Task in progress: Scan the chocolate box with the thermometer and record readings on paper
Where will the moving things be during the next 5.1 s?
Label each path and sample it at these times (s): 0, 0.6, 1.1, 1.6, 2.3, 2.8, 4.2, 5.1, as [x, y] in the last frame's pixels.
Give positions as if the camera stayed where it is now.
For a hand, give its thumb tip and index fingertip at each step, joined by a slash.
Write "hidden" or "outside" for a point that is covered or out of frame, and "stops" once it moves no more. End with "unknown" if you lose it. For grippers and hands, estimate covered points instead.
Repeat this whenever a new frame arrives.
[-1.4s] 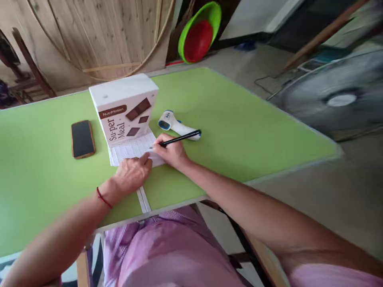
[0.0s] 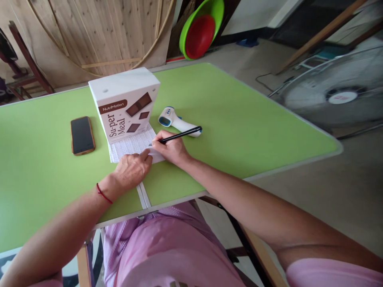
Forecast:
black pen: [176, 136] [176, 137] [175, 137] [175, 138] [177, 143] [144, 151] [141, 151] [141, 151]
white and blue infrared thermometer: [178, 122] [178, 122] [178, 122] [178, 122] [178, 122] [178, 122] [151, 140] [152, 141]
left hand: [144, 161]/[144, 164] [144, 161]/[144, 164] [145, 161]/[144, 164] [144, 162]/[144, 164] [133, 138]/[126, 140] unknown
right hand: [153, 143]/[155, 145] [153, 144]/[155, 145] [152, 144]/[156, 145] [151, 144]/[155, 146] [164, 129]/[160, 127] [160, 138]/[151, 137] [139, 143]/[140, 143] [138, 143]/[143, 146]

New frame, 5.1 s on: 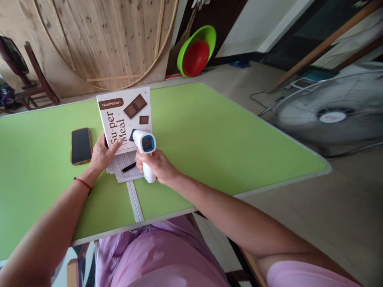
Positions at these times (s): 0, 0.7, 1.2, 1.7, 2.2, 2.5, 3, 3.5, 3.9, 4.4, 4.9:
black pen: [133, 166] [133, 166] [133, 166] [133, 166] [133, 166] [147, 157] [172, 138] [171, 150] stops
white and blue infrared thermometer: [147, 154] [157, 146] [175, 125] [169, 136] [169, 136] [173, 139] stops
left hand: [122, 138]/[116, 136] [123, 139]/[116, 136] [122, 138]/[113, 133] [114, 139]/[103, 130] unknown
right hand: [134, 155]/[139, 158] [143, 152]/[148, 152] [167, 131]/[171, 129] [166, 144]/[168, 138] [161, 142]/[161, 134] [149, 157]/[148, 157] [153, 147]/[156, 146] [155, 153]/[159, 156] stops

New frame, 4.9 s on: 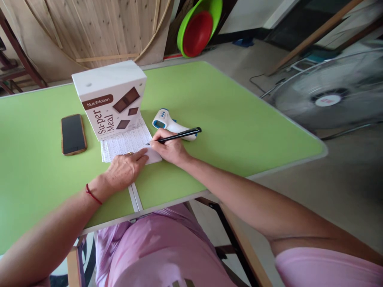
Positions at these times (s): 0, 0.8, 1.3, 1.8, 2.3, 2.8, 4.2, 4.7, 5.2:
white Super Meal chocolate box: [111, 100] [111, 100] [111, 100] [111, 100] [111, 100] [111, 100] [111, 100] [111, 99] [118, 102]
black pen: [174, 136] [175, 136] [176, 136] [178, 135] [177, 135] [179, 134] [151, 151] [131, 151] [131, 151]
white and blue infrared thermometer: [172, 125] [172, 125] [172, 125] [172, 125] [172, 125] [172, 125] [172, 125] [168, 122] [161, 128]
left hand: [139, 162]/[143, 159] [140, 162]/[143, 159] [139, 162]/[143, 159] [140, 162]/[143, 159] [139, 162]/[143, 159] [139, 162]/[143, 159] [102, 121]/[70, 108] [113, 128]/[95, 117] [115, 126]/[109, 126]
right hand: [151, 141]/[155, 145] [152, 140]/[156, 145] [153, 141]/[157, 145] [154, 140]/[159, 144] [154, 141]/[158, 144] [156, 140]/[160, 144] [152, 137]/[147, 138] [159, 132]/[166, 118] [149, 145]/[149, 137]

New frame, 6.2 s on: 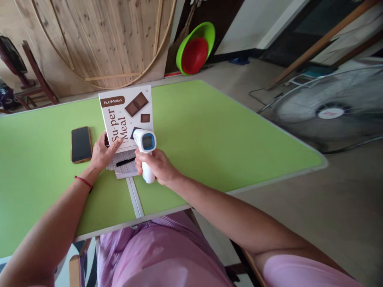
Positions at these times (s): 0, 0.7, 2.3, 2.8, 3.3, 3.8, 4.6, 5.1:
black pen: [130, 160] [130, 160] [130, 160] [130, 160] [148, 144] [183, 135] [179, 141] [178, 142]
white and blue infrared thermometer: [145, 152] [148, 156] [175, 133] [180, 134] stops
left hand: [122, 138]/[116, 136] [123, 138]/[116, 137] [115, 139]/[110, 128] [121, 147]/[112, 139] [148, 173]/[150, 167] [154, 180]/[152, 165] stops
right hand: [134, 154]/[137, 158] [134, 162]/[137, 159] [171, 140]/[174, 136] [156, 143]/[155, 142] [160, 143]/[158, 144] [161, 144]/[164, 145] [157, 149]/[159, 152] [157, 150]/[159, 152]

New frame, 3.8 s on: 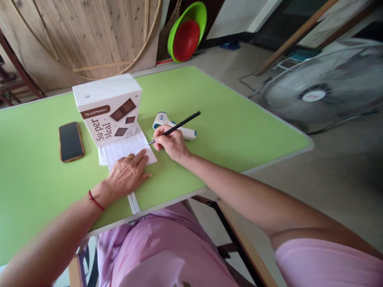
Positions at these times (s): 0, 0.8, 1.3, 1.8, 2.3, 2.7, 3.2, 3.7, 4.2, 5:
black pen: [175, 128] [171, 135] [170, 136] [171, 134] [172, 134] [171, 134] [176, 132] stops
right hand: [153, 138]/[156, 139] [150, 143]/[152, 146] [150, 145]/[152, 146] [150, 143]/[153, 145] stops

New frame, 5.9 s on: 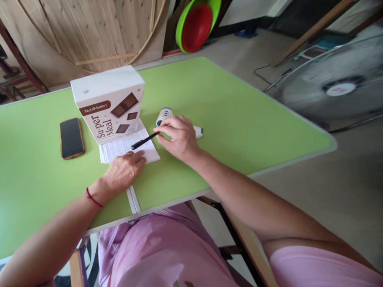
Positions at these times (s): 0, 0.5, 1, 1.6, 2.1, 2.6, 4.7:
black pen: [148, 139] [130, 142] [119, 142] stops
white and blue infrared thermometer: [175, 122] [175, 122] [171, 122] [146, 128] [131, 142] [131, 143] [168, 118]
left hand: [139, 163]/[141, 162] [138, 161]/[141, 160] [106, 128]/[79, 122] [110, 126]/[103, 124] [113, 131]/[104, 125] [113, 131]/[104, 126] [108, 130]/[92, 117]
right hand: [157, 132]/[153, 133] [141, 135]/[137, 137] [165, 132]/[175, 122] [139, 142]/[138, 139] [123, 146]/[126, 145] [122, 147]/[129, 150] [164, 127]/[167, 121]

